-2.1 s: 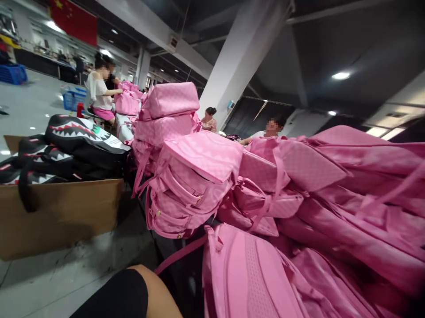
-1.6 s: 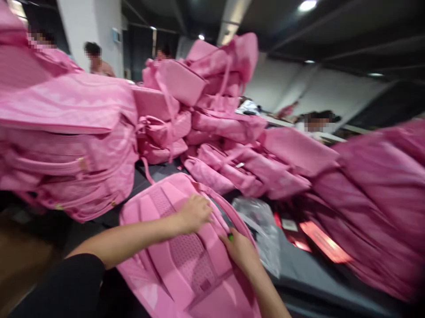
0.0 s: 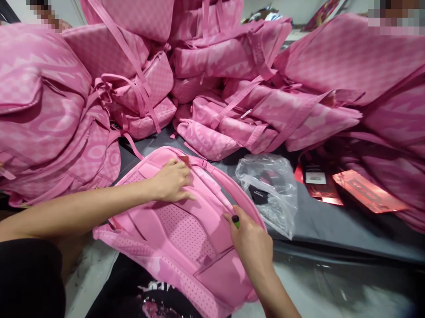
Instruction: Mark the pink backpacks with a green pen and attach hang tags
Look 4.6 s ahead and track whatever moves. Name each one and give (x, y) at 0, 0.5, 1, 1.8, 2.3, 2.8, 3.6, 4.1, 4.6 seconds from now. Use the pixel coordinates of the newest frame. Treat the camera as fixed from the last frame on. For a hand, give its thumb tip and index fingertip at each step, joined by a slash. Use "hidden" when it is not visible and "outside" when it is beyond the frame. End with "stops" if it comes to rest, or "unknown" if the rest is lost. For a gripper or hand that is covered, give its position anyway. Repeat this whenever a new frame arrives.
pink patterned backpack: (186, 230) (181, 212) (172, 208) (169, 208) (167, 207) (171, 208) (172, 215) (181, 229) (188, 233)
green pen with black ends: (236, 222) (241, 218) (233, 209) (220, 192) (219, 190) (223, 188) (210, 184) (195, 210) (198, 213)
left hand: (194, 197)/(186, 186) (185, 188)/(176, 176) (194, 191)/(191, 187) (188, 188)/(190, 190) (190, 187)/(191, 190) (190, 188)/(192, 190) (185, 186)/(177, 183) (170, 190)/(177, 166) (178, 204)/(195, 168)

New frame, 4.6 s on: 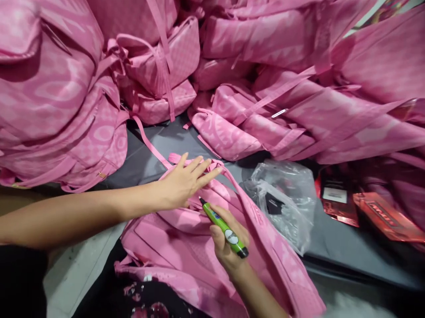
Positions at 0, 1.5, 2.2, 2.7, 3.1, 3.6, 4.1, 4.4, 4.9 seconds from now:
pink patterned backpack: (203, 243) (202, 231) (204, 229) (201, 225) (207, 229) (209, 230) (212, 225) (213, 228) (196, 228)
green pen with black ends: (224, 228) (222, 218) (219, 215) (223, 214) (208, 208) (206, 207) (201, 210) (198, 210) (238, 218)
left hand: (191, 206)/(219, 170) (193, 186)/(220, 170) (192, 181)/(221, 169) (192, 183)/(219, 168) (181, 195)/(208, 163) (175, 183)/(208, 165) (171, 178)/(205, 164) (170, 181)/(196, 157) (170, 180)/(196, 160)
right hand: (212, 225)/(209, 209) (213, 215)/(209, 207) (212, 212)/(207, 203) (212, 210)/(207, 201) (199, 204)/(196, 197) (198, 204)/(195, 196) (195, 207)/(190, 198) (190, 207)/(184, 198) (240, 212)/(233, 202)

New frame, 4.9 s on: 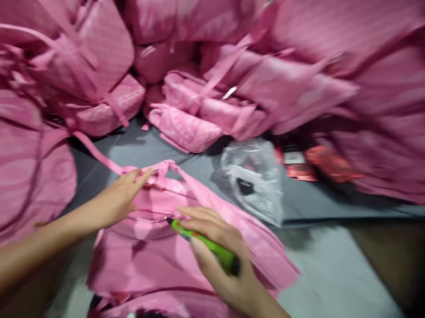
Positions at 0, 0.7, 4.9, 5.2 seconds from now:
pink patterned backpack: (173, 252) (179, 237) hidden hidden
green pen with black ends: (203, 245) (256, 190) hidden hidden
right hand: (205, 234)/(194, 224) (262, 189)/(255, 189) unknown

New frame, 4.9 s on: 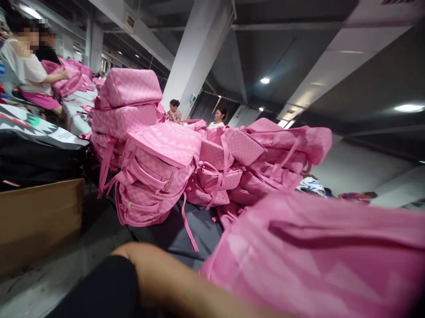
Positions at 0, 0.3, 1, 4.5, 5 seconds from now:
pink patterned backpack: (238, 146) (238, 146) (238, 146) outside outside

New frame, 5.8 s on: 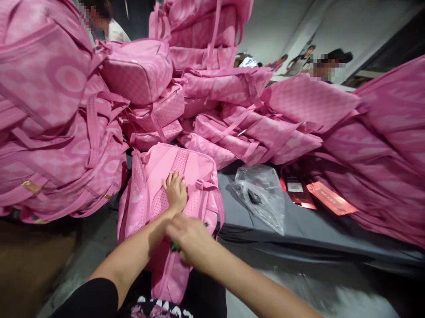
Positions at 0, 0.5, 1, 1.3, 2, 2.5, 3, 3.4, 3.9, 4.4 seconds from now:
pink patterned backpack: (171, 212) (175, 210) (178, 226) (177, 219) (179, 212) (177, 207) (177, 204) (177, 205) (176, 207) (180, 202)
green pen with black ends: (174, 246) (211, 227) (225, 229) (221, 230) (235, 206) (225, 205) (228, 206) (229, 206) (224, 202) (229, 200)
left hand: (181, 184)/(182, 179) (212, 199)/(206, 189) (203, 170)/(196, 166) (208, 192)/(200, 184) (204, 202)/(203, 196) (205, 196)/(202, 198) (205, 196)/(202, 198) (204, 195)/(202, 198) (205, 195)/(203, 197) (208, 196)/(204, 193)
right hand: (178, 239)/(170, 236) (206, 227)/(218, 221) (218, 228)/(223, 228) (215, 227)/(220, 227) (237, 200)/(223, 200) (213, 197)/(214, 202) (214, 197)/(215, 202) (214, 196)/(216, 202) (214, 195)/(215, 201) (218, 193)/(216, 198)

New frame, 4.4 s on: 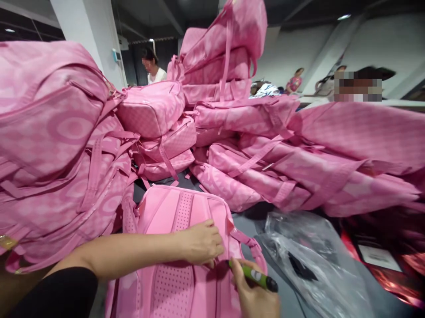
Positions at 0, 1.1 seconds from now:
pink patterned backpack: (179, 261) outside
green pen with black ends: (252, 275) (220, 296)
left hand: (220, 260)/(214, 253) (196, 238)/(206, 218)
right hand: (234, 258)/(233, 264) (208, 277)/(206, 259)

